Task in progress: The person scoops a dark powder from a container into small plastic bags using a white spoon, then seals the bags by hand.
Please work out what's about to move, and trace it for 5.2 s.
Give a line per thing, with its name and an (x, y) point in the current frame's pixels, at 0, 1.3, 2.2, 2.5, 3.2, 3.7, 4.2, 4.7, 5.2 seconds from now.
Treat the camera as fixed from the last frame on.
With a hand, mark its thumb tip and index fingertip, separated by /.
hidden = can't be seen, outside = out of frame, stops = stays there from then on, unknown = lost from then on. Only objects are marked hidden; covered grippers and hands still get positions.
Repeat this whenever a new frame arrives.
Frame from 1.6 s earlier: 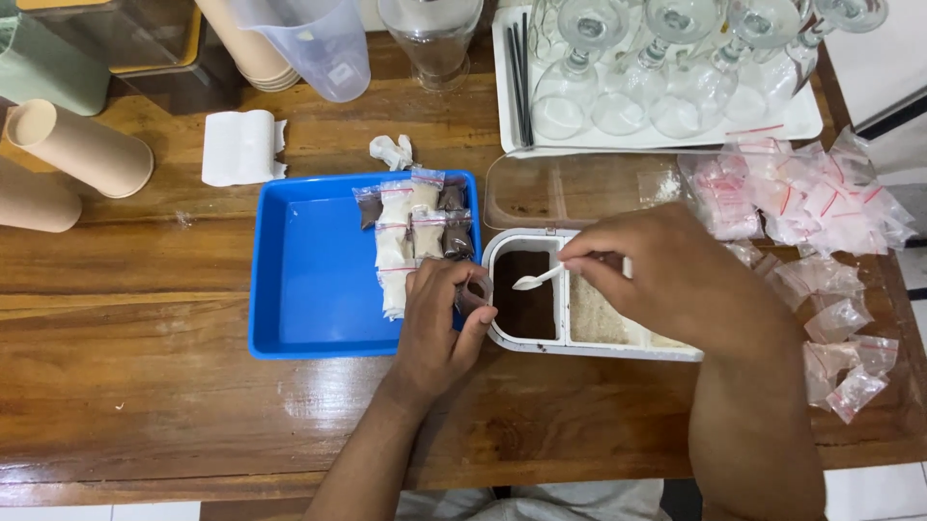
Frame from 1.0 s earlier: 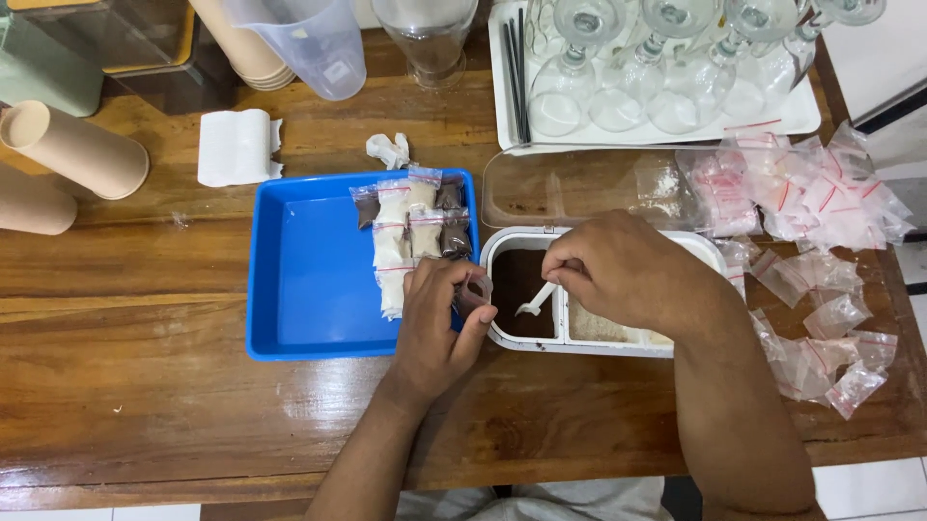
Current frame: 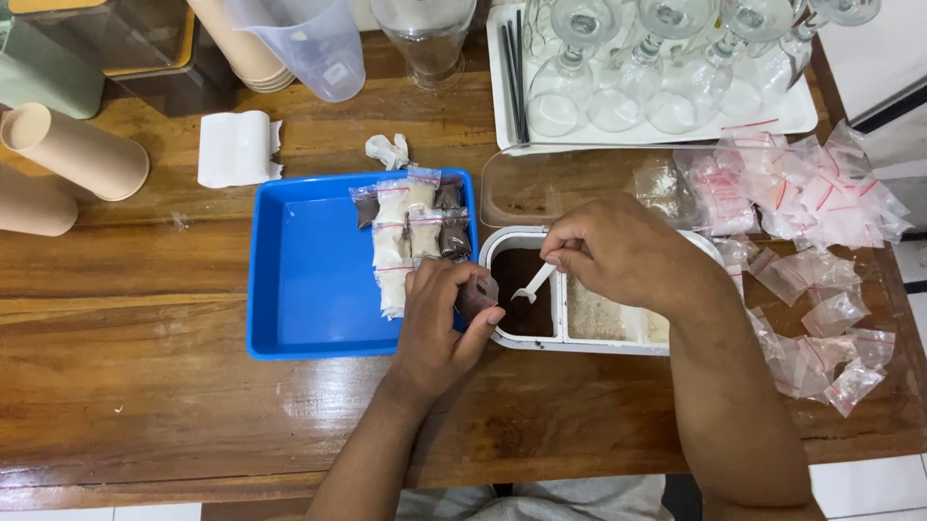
small white plastic spoon: (539, 279) (512, 278) (548, 248) (546, 255) (534, 277) (539, 288) (555, 250) (529, 265) (513, 280)
small clear zip bag with dark powder: (478, 295) (481, 299) (322, 348) (371, 320) (480, 287) stops
left hand: (504, 308)/(486, 274) (504, 306)/(492, 276) (267, 353)/(354, 347) (327, 323)/(404, 317) (502, 298)/(488, 277) (511, 302)/(494, 277) (514, 302)/(495, 282) (512, 301)/(494, 280) (507, 298)/(498, 276)
right hand: (555, 252)/(556, 270) (548, 271)/(538, 265) (608, 240)/(599, 226) (603, 243)/(594, 231) (557, 257)/(578, 277) (557, 261)/(569, 280) (597, 224)/(587, 223) (571, 234)/(557, 240) (555, 286)/(539, 276)

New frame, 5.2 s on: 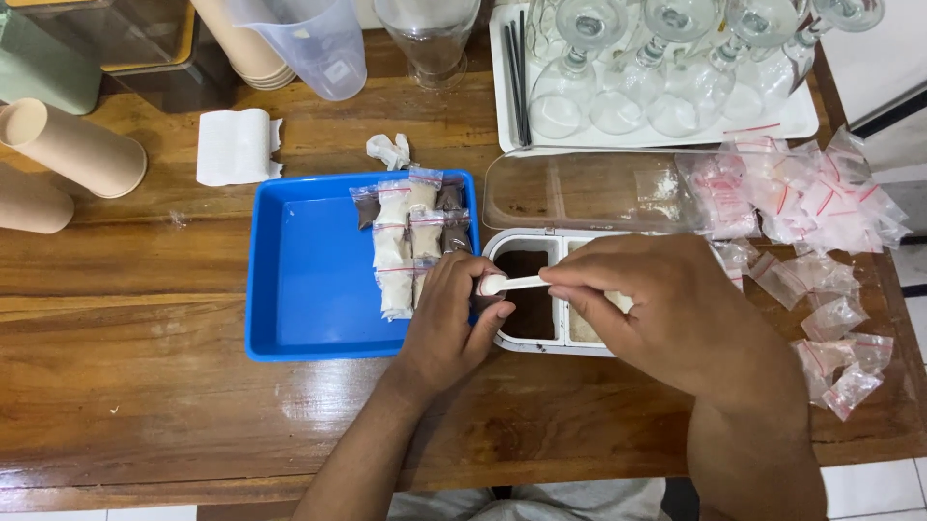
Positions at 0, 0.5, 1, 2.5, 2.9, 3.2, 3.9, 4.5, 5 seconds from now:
small white plastic spoon: (517, 284) (581, 235) (552, 265) (534, 295) (548, 275) (549, 254) (513, 275) (537, 290) (533, 294)
small clear zip bag with dark powder: (487, 292) (389, 320) (434, 284) (472, 286) (474, 286) (480, 288) (475, 288) (452, 271) (532, 273)
left hand: (509, 301)/(500, 278) (351, 299)/(415, 327) (427, 289)/(447, 280) (500, 299)/(484, 277) (502, 298)/(486, 273) (506, 301)/(490, 281) (500, 295)/(487, 278) (436, 261)/(464, 263) (512, 259)/(538, 251)
right hand: (560, 290)/(543, 280) (629, 234)/(629, 221) (590, 256)/(583, 245) (548, 262)/(560, 282) (583, 237)/(575, 262) (591, 217)/(583, 230) (566, 282)/(546, 270) (549, 273)/(559, 278) (568, 279)/(559, 251)

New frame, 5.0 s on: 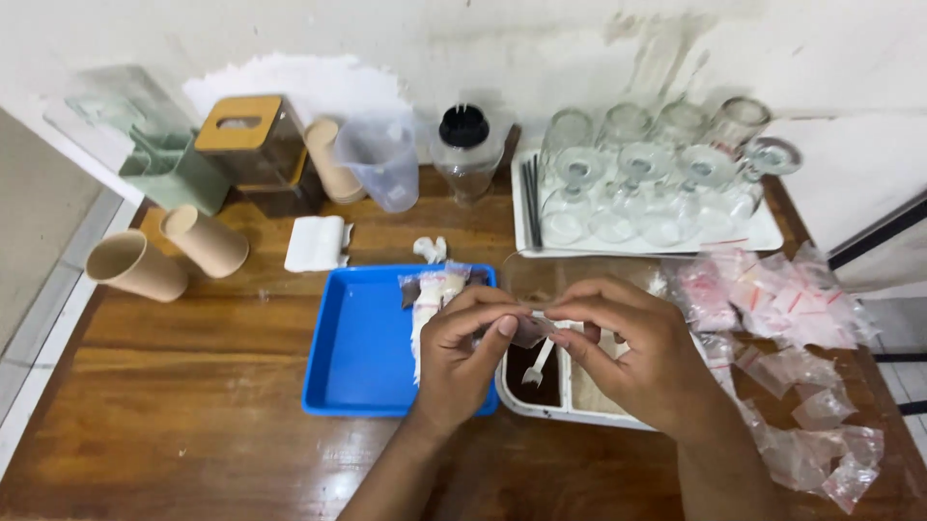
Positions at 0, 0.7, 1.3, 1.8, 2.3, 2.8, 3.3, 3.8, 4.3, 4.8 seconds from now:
small clear zip bag with dark powder: (529, 329) (580, 326) (575, 327) (579, 327) (562, 319) (454, 268) (403, 288) stops
left hand: (514, 317)/(533, 314) (569, 309)/(580, 304) (568, 310)/(573, 309) (577, 319)/(577, 309) (556, 300)/(559, 299) (451, 259)/(448, 252) (396, 271)/(401, 281) (409, 282)/(393, 276) (407, 280)/(407, 286) (404, 314)/(403, 306)
right hand: (554, 334)/(548, 316) (615, 313)/(611, 310) (595, 318)/(594, 313) (596, 310)/(594, 307) (581, 305)/(580, 294) (603, 297)/(617, 258) (650, 286)/(681, 243) (660, 281)/(691, 240) (677, 282)/(707, 243) (604, 400)/(633, 332)

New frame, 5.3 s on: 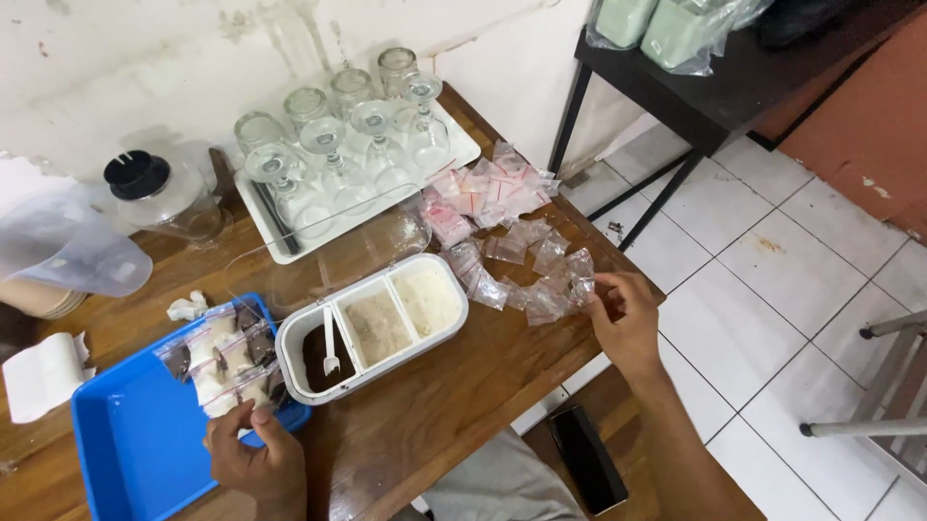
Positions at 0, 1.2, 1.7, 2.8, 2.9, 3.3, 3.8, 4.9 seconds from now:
small clear zip bag with red strip: (581, 291) (301, 347) (297, 341) (272, 363) (271, 368) (280, 371) (279, 376) (269, 371)
left hand: (255, 408)/(254, 404) (311, 367)/(295, 345) (294, 357)/(294, 360) (283, 366)/(266, 332) (278, 366)/(263, 338) (290, 369)/(283, 363) (285, 366)/(277, 368) (289, 365)/(274, 360)
right hand: (590, 295)/(592, 279) (305, 336)/(298, 343) (311, 330)/(309, 339) (291, 383)/(283, 371) (300, 395)/(270, 360) (329, 321)/(324, 307) (342, 335)/(348, 327) (322, 333)/(327, 336)

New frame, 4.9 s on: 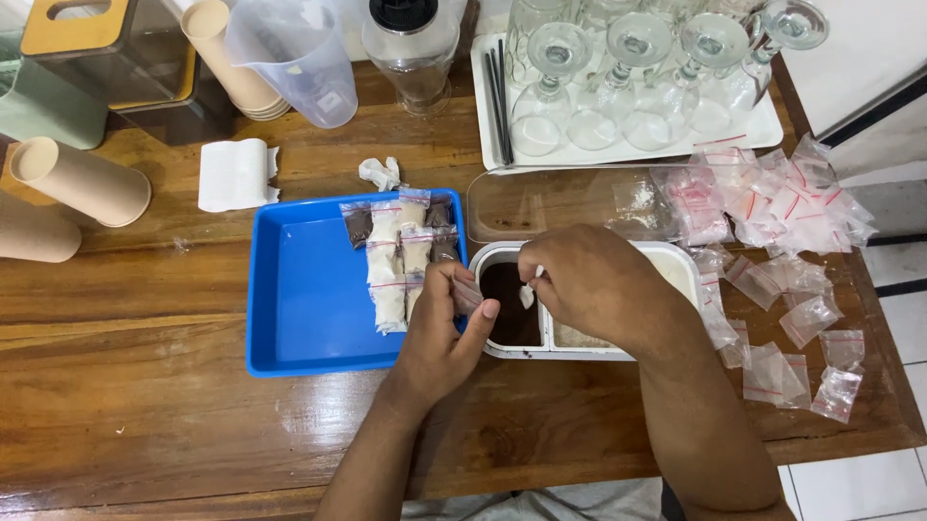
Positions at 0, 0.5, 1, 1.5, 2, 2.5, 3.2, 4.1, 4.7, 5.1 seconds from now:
small white plastic spoon: (530, 287) (524, 278) (514, 279) (513, 284) (524, 297) (533, 285) (552, 247) (535, 257) (540, 262) (530, 279)
left hand: (492, 303)/(473, 284) (492, 299)/(481, 273) (494, 303)/(478, 275) (505, 312)/(476, 270) (509, 312)/(489, 267) (510, 316)/(488, 269) (513, 318)/(488, 267) (514, 318)/(488, 271) (496, 304)/(467, 260) (499, 302)/(470, 258)
right hand: (533, 281)/(534, 285) (544, 268)/(545, 274) (531, 264)/(529, 272) (523, 271)/(523, 278) (527, 280)/(527, 287) (542, 260)/(540, 268) (585, 218)/(574, 223) (565, 229)/(557, 226) (567, 235)/(556, 238) (550, 259)/(542, 266)

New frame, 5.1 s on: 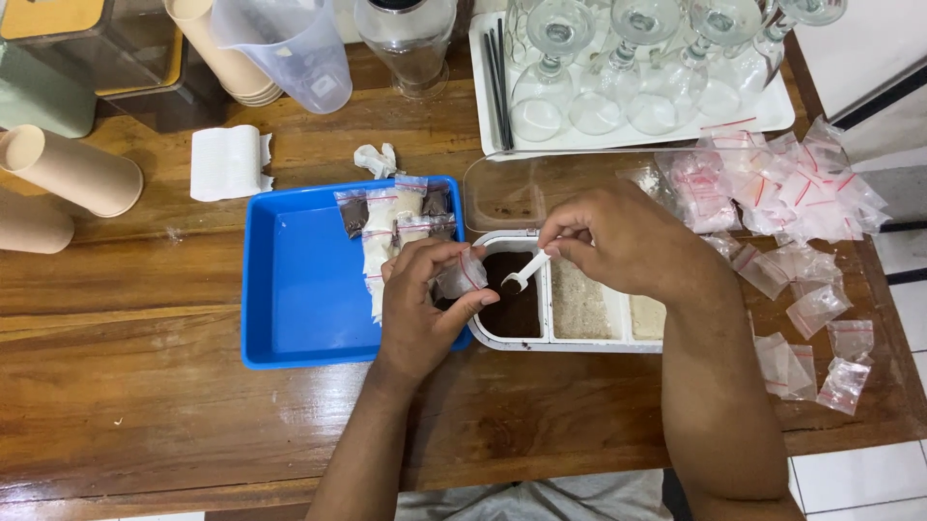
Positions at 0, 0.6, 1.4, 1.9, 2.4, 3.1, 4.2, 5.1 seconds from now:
small white plastic spoon: (529, 269) (533, 280) (525, 244) (503, 265) (489, 272) (534, 281) (549, 251) (506, 266)
small clear zip bag with red strip: (461, 275) (469, 277) (472, 279) (464, 282) (467, 282) (440, 270) (461, 273) (475, 287)
left hand: (498, 292)/(468, 247) (505, 299)/(478, 249) (507, 301)/(483, 252) (506, 295)/(483, 250) (505, 293)/(487, 256) (452, 277)/(447, 266) (488, 282)/(469, 276) (507, 293)/(483, 269)
right hand: (551, 247)/(542, 255) (540, 253)/(537, 262) (555, 220)/(550, 218) (523, 261)/(528, 247) (522, 272)/(522, 268) (547, 261)/(545, 273) (587, 232)/(576, 239) (530, 252)/(529, 249)

